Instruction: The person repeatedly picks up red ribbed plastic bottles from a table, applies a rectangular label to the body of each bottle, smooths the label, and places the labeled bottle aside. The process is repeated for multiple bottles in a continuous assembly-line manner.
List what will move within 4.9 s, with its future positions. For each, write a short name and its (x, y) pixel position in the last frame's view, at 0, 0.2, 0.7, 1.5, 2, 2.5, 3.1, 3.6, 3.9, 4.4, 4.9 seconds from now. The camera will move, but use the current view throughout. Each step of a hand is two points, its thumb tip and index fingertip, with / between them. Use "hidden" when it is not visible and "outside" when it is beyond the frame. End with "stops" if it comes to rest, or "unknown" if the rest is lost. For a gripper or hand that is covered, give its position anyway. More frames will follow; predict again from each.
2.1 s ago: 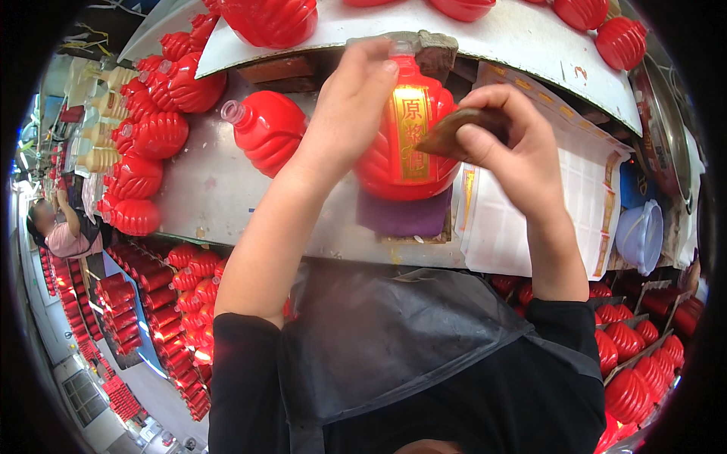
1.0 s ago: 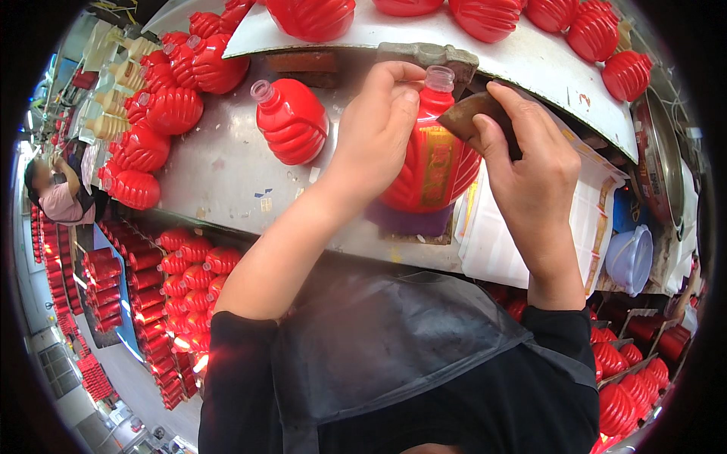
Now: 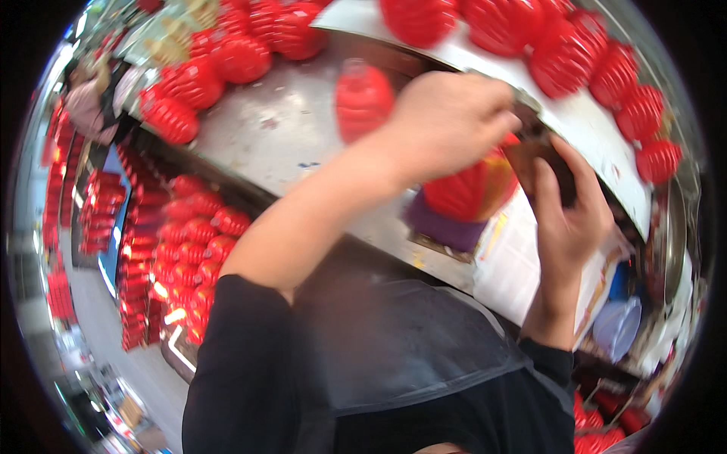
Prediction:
red ribbed bottle with gold label: (468, 182) (466, 192) (199, 286) (251, 294) hidden hidden hidden hidden hidden hidden hidden
red ribbed plastic bottle: (363, 102) (363, 102) (363, 102) (363, 102) (363, 102) (372, 99) (400, 154) (688, 244) (673, 250) (662, 244) (674, 245)
red ribbed plastic bottle: (299, 32) (299, 32) (299, 32) (299, 32) (299, 32) (299, 32) (299, 32) (299, 32) (296, 37) (314, 93) (372, 127)
flat brown scraper: (534, 168) (565, 160) (521, 82) (414, 88) (452, 89) (487, 130) (454, 179) (671, 317) (672, 283) (673, 279) (674, 276)
left hand: (511, 123)/(496, 114) (495, 153)/(480, 144) (178, 280)/(175, 291) (242, 296)/(241, 300) (290, 182)/(273, 151) (390, 126)/(351, 78) (336, 62)/(327, 48) (293, 10)/(285, 3) (275, 15)/(267, 15) (272, 63)/(272, 58) (333, 97)/(323, 72)
right hand: (543, 162)/(553, 140) (569, 158)/(577, 133) (543, 81)/(550, 37) (440, 90)/(417, 54) (486, 96)/(466, 59) (489, 97)/(476, 87) (441, 137)/(452, 129) unknown

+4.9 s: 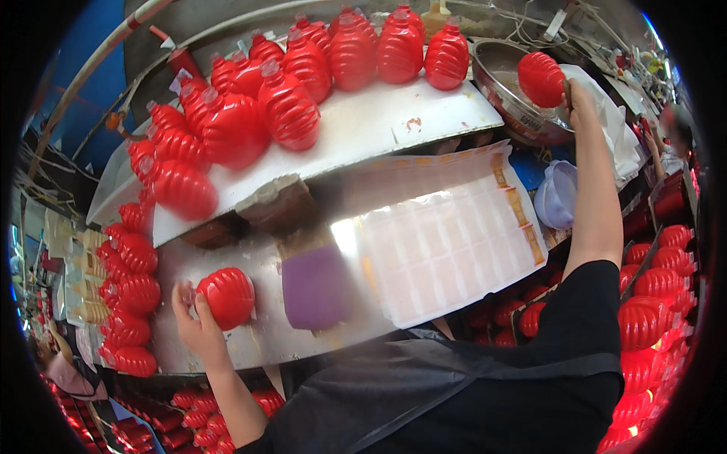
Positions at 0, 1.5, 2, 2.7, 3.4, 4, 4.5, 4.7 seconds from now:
red ribbed plastic bottle: (542, 79) (290, 248) (293, 241) (299, 243) stops
flat brown scraper: (568, 96) (479, 252) (464, 255) (423, 261) (382, 259) (349, 257) (358, 283) (357, 284)
rectangular gold label: (500, 171) (484, 192) (459, 253) (373, 228) (303, 243) (299, 242) stops
left hand: (195, 294)/(179, 282) (274, 255)/(248, 229) (286, 250)/(256, 225) (302, 262)/(259, 229) (294, 236)/(263, 213) (304, 262)/(262, 227) (295, 253)/(266, 226) (297, 253)/(266, 225)
right hand: (564, 78)/(560, 83) (485, 222)/(480, 206) (467, 294)/(457, 273) (380, 221)/(376, 230) (330, 296)/(311, 284) (307, 235)/(290, 205) (312, 256)/(313, 202) (309, 258)/(314, 204)

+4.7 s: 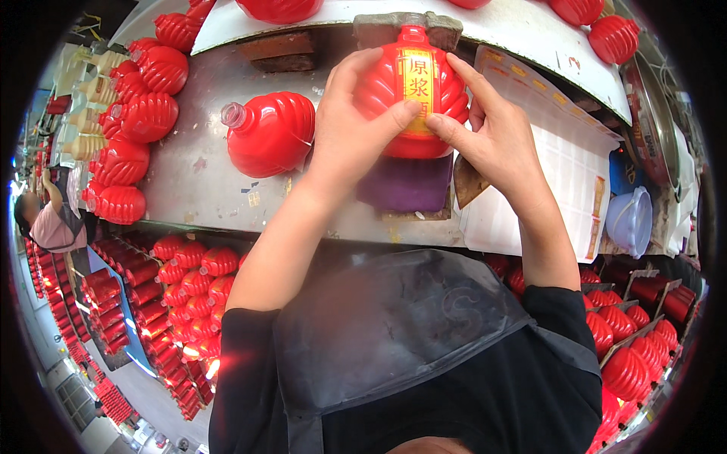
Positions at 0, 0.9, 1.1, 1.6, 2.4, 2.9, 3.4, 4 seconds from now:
flat brown scraper: (469, 179) (481, 173) (475, 173) (435, 84) (409, 175) (463, 149) (465, 154) (439, 40)
left hand: (415, 107)/(377, 59) (407, 96)/(376, 54) (420, 110)/(374, 54) (419, 117)/(372, 58) (411, 64)/(386, 46) (394, 46)/(387, 48) (413, 98)/(410, 47) (414, 87)/(393, 34)
right hand: (431, 120)/(452, 64) (449, 96)/(448, 54) (446, 105)/(450, 57) (439, 82)/(426, 54) (435, 175)/(421, 159) (425, 104)/(430, 52) (429, 109)/(427, 54) (440, 35)/(441, 19)

